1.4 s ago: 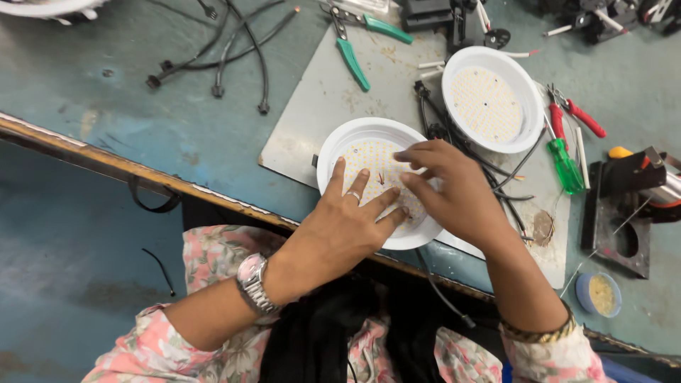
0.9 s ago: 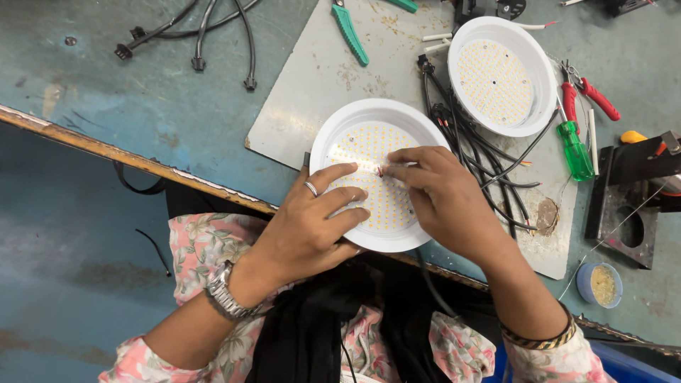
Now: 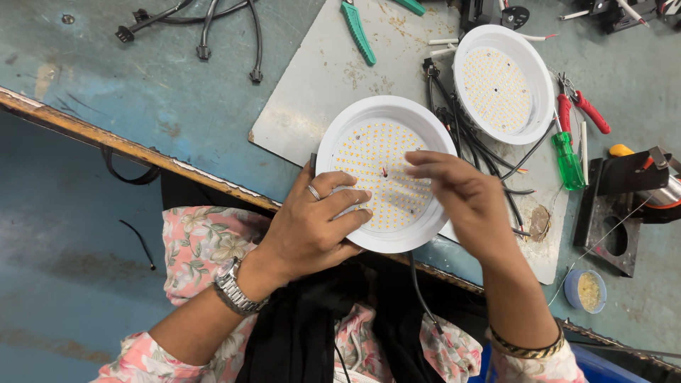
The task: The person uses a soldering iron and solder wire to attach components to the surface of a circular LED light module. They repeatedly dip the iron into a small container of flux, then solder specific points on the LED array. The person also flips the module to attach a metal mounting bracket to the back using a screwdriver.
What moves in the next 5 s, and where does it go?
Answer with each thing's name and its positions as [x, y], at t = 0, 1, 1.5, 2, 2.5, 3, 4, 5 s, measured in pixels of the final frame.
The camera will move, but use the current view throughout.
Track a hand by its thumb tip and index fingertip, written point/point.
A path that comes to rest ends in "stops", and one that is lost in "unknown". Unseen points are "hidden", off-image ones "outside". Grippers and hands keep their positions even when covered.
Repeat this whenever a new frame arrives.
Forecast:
round white LED light module: [386, 173] [364, 174] [399, 193] [393, 180] [393, 180] [397, 205] [396, 208] [390, 211]
left hand: [358, 245]/[364, 215] [343, 255]/[351, 228] [391, 234]/[399, 186] [388, 230]/[378, 169] [390, 230]/[381, 174] [389, 255]/[378, 191] [379, 204]/[377, 198] [372, 216]/[380, 213]
right hand: [439, 191]/[417, 176] [470, 337]/[477, 312] [444, 255]/[452, 239] [407, 215]/[393, 185] [428, 213]/[434, 215] [439, 239]/[436, 236] [437, 228]/[434, 212] [440, 220]/[462, 167]

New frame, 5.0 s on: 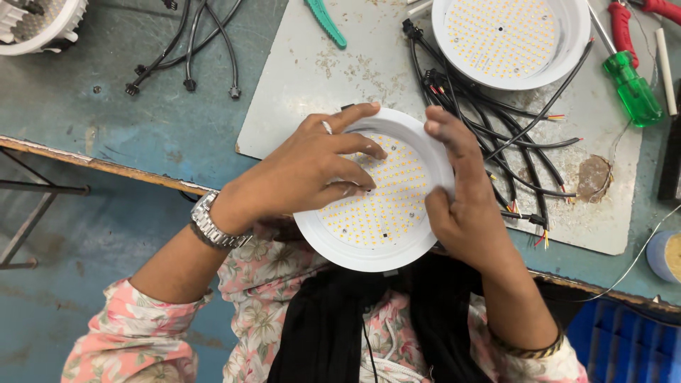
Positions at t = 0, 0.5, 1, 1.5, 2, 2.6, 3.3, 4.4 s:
round white LED light module: [375, 189] [388, 203] [391, 183] [400, 199] [399, 201] [404, 202] [403, 202] [397, 201]
left hand: [360, 198]/[367, 193] [369, 206]/[367, 200] [373, 195]/[373, 173] [376, 192]/[382, 185] [373, 205]/[382, 199] [384, 199]/[382, 194] [385, 215]/[394, 213] [385, 205]/[378, 200]
right hand: [439, 190]/[439, 126] [454, 216]/[459, 158] [437, 217]/[471, 161] [457, 215]/[468, 159] [455, 219]/[465, 163] [464, 217]/[468, 172] [462, 222]/[466, 177] [587, 260]/[662, 257]

